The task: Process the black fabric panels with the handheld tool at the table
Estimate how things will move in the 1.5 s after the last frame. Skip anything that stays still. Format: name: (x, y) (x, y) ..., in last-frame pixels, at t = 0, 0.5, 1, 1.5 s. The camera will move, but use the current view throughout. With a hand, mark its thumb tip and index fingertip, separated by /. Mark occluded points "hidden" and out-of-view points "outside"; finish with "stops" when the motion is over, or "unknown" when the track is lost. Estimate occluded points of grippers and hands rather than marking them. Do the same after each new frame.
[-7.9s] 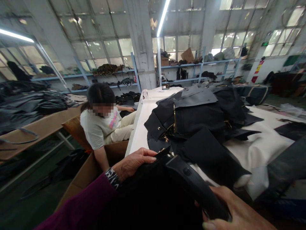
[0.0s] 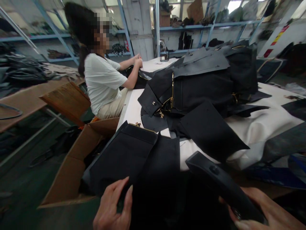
black fabric panel with gold zipper: (136, 163) (136, 163) (131, 161) (127, 160)
left hand: (131, 189)/(130, 180) (154, 144)/(156, 143) (151, 145)/(151, 144) (150, 147)/(153, 147)

